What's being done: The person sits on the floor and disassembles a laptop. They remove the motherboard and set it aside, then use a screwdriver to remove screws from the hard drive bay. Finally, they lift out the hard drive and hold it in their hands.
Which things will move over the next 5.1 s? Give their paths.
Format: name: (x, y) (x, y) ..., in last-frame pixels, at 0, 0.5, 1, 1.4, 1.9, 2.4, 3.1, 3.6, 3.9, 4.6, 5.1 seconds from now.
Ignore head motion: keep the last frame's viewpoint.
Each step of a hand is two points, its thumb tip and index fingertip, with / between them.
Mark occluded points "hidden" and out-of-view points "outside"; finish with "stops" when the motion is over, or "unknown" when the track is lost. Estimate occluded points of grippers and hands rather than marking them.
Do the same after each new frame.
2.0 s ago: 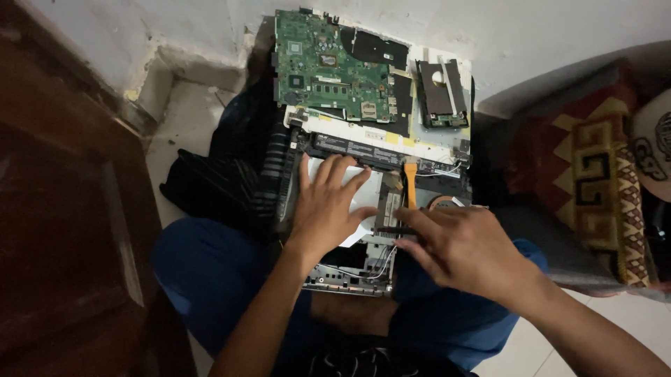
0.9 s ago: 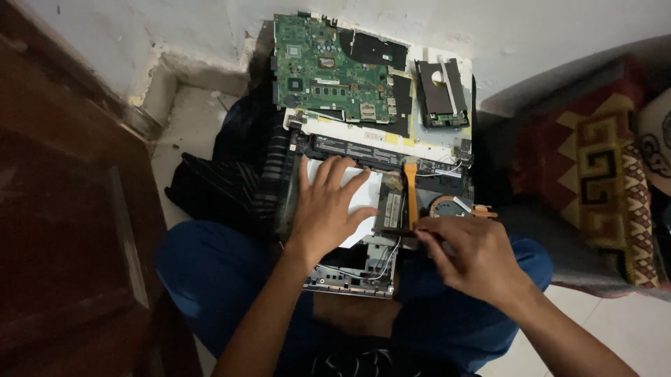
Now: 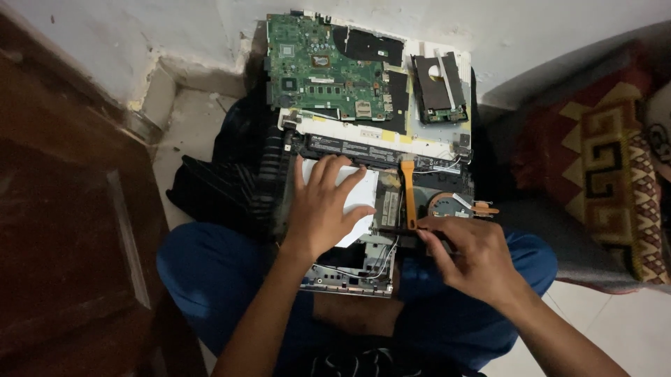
thin black screwdriver: (413, 232) (400, 234) (401, 231) (415, 229) (432, 230) (492, 243) (503, 260) (505, 260) (505, 257) (505, 255) (514, 248)
left hand: (372, 209)/(363, 172) (371, 209)/(363, 172) (370, 210)/(362, 172) (371, 209)/(362, 173) (381, 242)/(380, 213) (379, 239)/(378, 228) (383, 239)/(386, 225) (439, 154)/(439, 140) (424, 149)/(425, 137) (423, 147)/(424, 134) (302, 213)/(291, 187)
right hand: (421, 229)/(415, 223) (405, 246)/(398, 227) (411, 238)/(405, 230) (425, 235)/(416, 222) (441, 233)/(435, 218) (506, 252)/(510, 239) (522, 265)/(526, 267) (523, 265)/(525, 267) (522, 264)/(524, 264) (521, 262)/(522, 263) (537, 255)/(537, 252)

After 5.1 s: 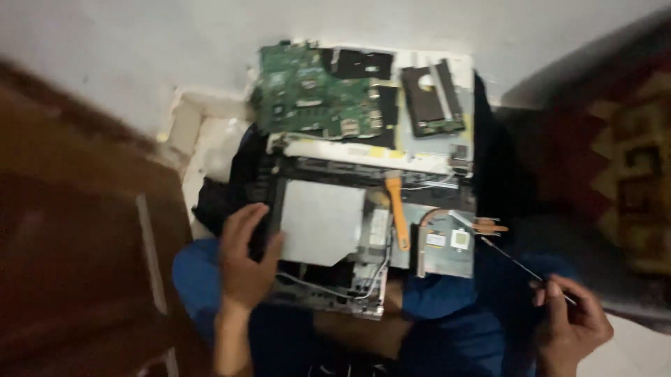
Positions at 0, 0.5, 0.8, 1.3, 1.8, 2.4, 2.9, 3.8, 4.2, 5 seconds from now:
thin black screwdriver: (526, 270) (347, 219) (303, 176) (293, 176) (290, 175) (285, 176) (281, 176) (263, 178) (268, 170) (279, 171)
left hand: (278, 233)/(267, 209) (295, 234)/(267, 208) (303, 204)/(273, 180) (302, 204)/(274, 181) (299, 203)/(273, 182) (298, 204)/(272, 181) (298, 204)/(273, 183) (301, 204)/(274, 183) (278, 173)/(280, 177) (293, 172)/(282, 167)
right hand: (553, 279)/(554, 276) (353, 231)/(355, 219) (309, 180)/(304, 169) (296, 183)/(291, 175) (293, 180)/(286, 171) (290, 179)/(287, 172) (288, 175)/(303, 173) (271, 173)/(277, 173) (268, 170)/(276, 168) (285, 168)/(297, 168)

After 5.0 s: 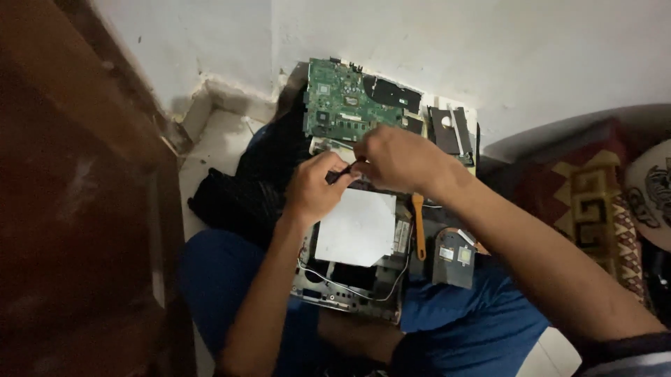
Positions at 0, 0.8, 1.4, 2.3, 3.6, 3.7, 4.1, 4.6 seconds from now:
thin black screwdriver: (344, 173) (329, 182) (329, 184) hidden (327, 183) (326, 184) (330, 183) (350, 171)
left hand: (351, 177)/(345, 170) (355, 216)/(323, 193) stops
right hand: (357, 171)/(365, 172) (349, 181)/(350, 183) (353, 183)/(354, 181) (340, 188)/(338, 192) (331, 173)/(331, 166) (329, 177)/(326, 163) (333, 176)/(338, 170) (365, 160)/(354, 150)

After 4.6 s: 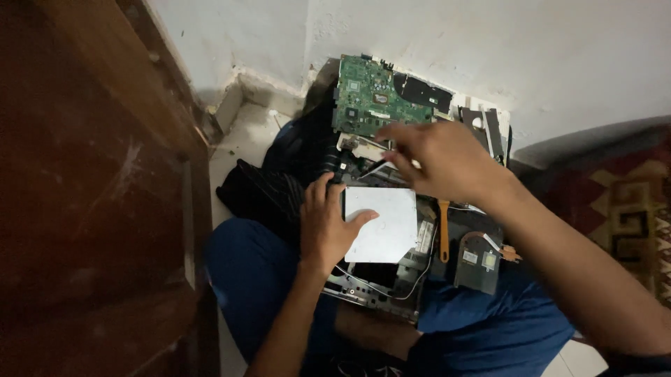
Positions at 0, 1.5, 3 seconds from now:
thin black screwdriver: (377, 165) (533, 315) (545, 315)
silver metal cover plate: (381, 224) (381, 224) (402, 225)
left hand: (375, 215)/(344, 187) (477, 185)/(470, 184) (386, 273)/(427, 206)
right hand: (393, 155)/(382, 145) (559, 317)/(555, 316) (574, 319)/(570, 318)

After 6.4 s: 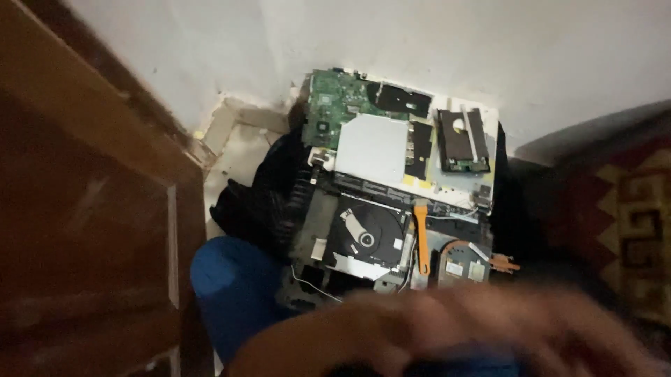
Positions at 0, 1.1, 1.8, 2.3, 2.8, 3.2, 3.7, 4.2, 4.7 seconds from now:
thin black screwdriver: hidden (450, 270) (495, 300) (497, 310) (500, 318) (502, 324) (493, 326) (496, 336) (480, 327)
left hand: (416, 301)/(562, 302) (392, 247)/(388, 217) unknown
right hand: (579, 331)/(581, 327) (462, 284)/(455, 267) (513, 309)/(511, 305) (511, 319)/(510, 311) (516, 331)/(513, 320) (518, 336)/(516, 326) (507, 341)/(505, 326) (509, 348)/(507, 333) (494, 342)/(489, 324)

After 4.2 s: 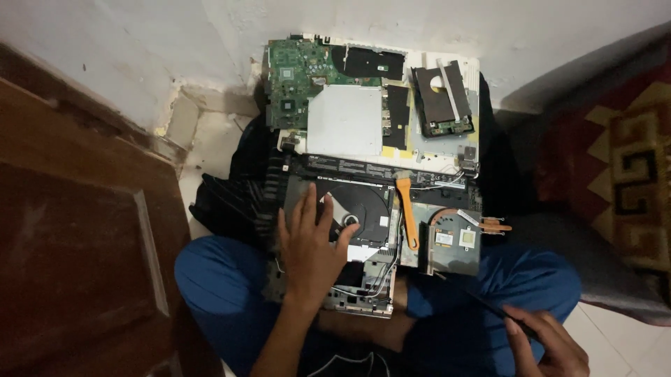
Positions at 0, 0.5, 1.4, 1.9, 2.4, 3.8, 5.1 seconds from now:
thin black screwdriver: (493, 308) (478, 303) (409, 201) (441, 214) (449, 209) (425, 168) (425, 168)
black optical disc drive: (351, 220) (351, 220) (347, 226) (354, 258) (288, 250) (385, 289) (411, 317)
left hand: (356, 227)/(329, 196) (356, 226)/(321, 191) (324, 215)/(308, 189) (323, 257)/(315, 230) (257, 271)/(253, 247) (349, 302)/(346, 289) (387, 327)/(393, 300)
right hand: (506, 320)/(503, 306) (491, 316)/(484, 298) (418, 234)/(415, 211) (448, 247)/(433, 242) (459, 232)/(451, 239) (427, 296)/(412, 277) (461, 297)/(442, 289)

